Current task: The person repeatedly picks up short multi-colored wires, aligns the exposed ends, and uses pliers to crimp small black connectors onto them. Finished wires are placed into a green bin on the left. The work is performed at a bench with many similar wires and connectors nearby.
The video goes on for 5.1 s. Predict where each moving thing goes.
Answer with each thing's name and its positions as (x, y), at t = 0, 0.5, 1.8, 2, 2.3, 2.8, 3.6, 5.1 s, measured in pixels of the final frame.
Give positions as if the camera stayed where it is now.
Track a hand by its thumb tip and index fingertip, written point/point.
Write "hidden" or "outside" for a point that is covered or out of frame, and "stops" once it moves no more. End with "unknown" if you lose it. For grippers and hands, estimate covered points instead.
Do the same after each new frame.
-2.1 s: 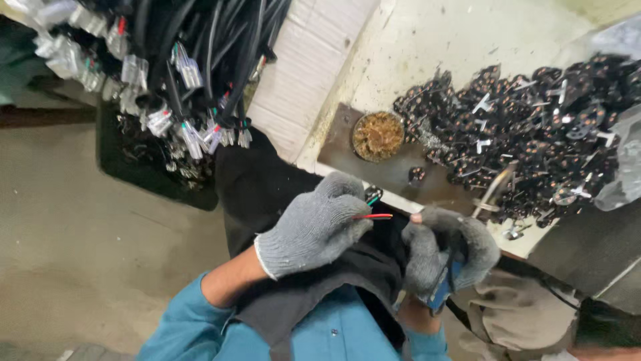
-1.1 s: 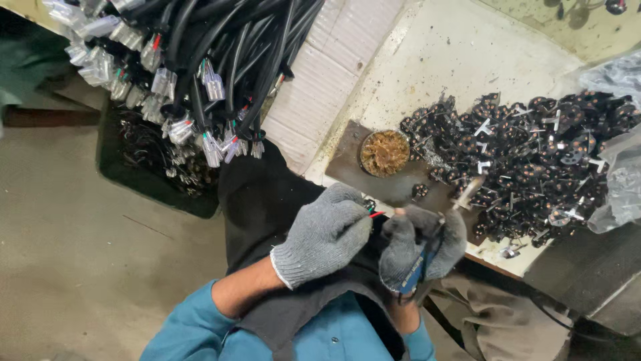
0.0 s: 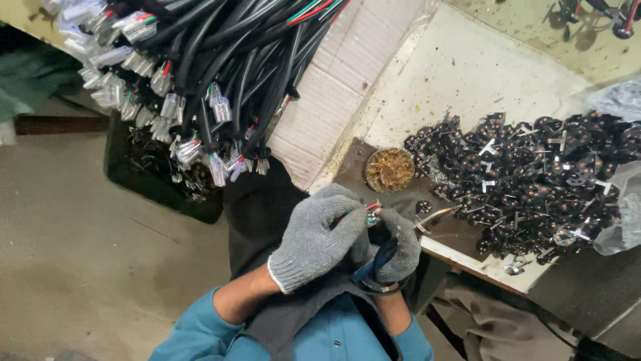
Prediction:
blue-handled soldering iron: (393, 244) (385, 242) (397, 237) (396, 237) (412, 242) (414, 274) (400, 266) (401, 269)
left hand: (359, 217)/(360, 218) (360, 215)/(361, 212) (367, 223)/(357, 212) (368, 221)/(357, 212) (369, 216)/(358, 211) (375, 220)/(360, 213) (367, 214)/(351, 210) (372, 221)/(356, 215)
right hand: (359, 226)/(381, 212) (362, 218)/(379, 212) (379, 211)/(383, 210) (379, 211)/(383, 210) (433, 231)/(421, 219) (393, 262)/(400, 246) (387, 255)/(392, 239) (389, 256)/(392, 239)

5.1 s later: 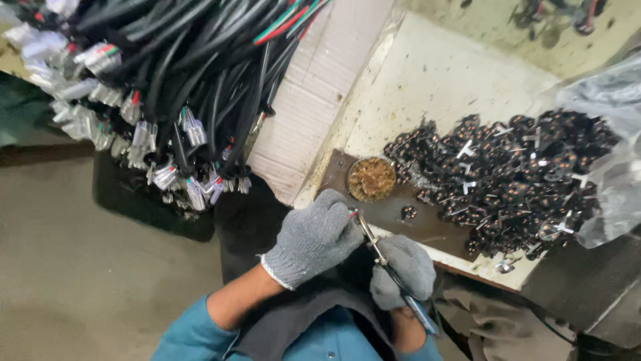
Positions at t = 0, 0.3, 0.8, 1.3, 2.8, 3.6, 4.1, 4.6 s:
blue-handled soldering iron: (392, 273) (390, 271) (400, 263) (511, 321) (409, 239) (407, 248) (414, 243) (412, 245)
black cable with round connector: (350, 215) (347, 217) (347, 215) (353, 208) (352, 216) (350, 216) (308, 247) outside
left hand: (360, 227)/(343, 222) (357, 227)/(341, 222) (358, 220)/(343, 219) (356, 218)/(344, 214) (356, 225)/(342, 224) (353, 220)/(343, 217) (300, 251)/(308, 239) outside
right hand: (379, 261)/(381, 243) (382, 258)/(377, 245) (383, 248)/(379, 235) (486, 305)/(494, 297) (399, 227)/(406, 213) (401, 228)/(403, 212) (399, 216)/(404, 210) (399, 226)/(410, 214)

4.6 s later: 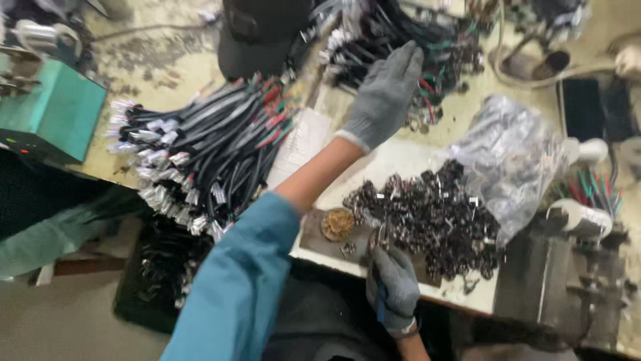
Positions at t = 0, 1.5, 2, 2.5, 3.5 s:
blue-handled soldering iron: (382, 273) (431, 278) (393, 285) (393, 290) (416, 288)
black cable with red and green wires: hidden (335, 289) (322, 307) (327, 307) (299, 311)
left hand: (405, 83)/(421, 39) (340, 290)/(339, 288) (345, 295)/(346, 293) (343, 294)/(342, 288) outside/(383, 359)
right hand: (370, 261)/(372, 246) (393, 281)/(426, 267) (361, 301)/(382, 270) (362, 297)/(385, 270) (388, 277)/(412, 266)

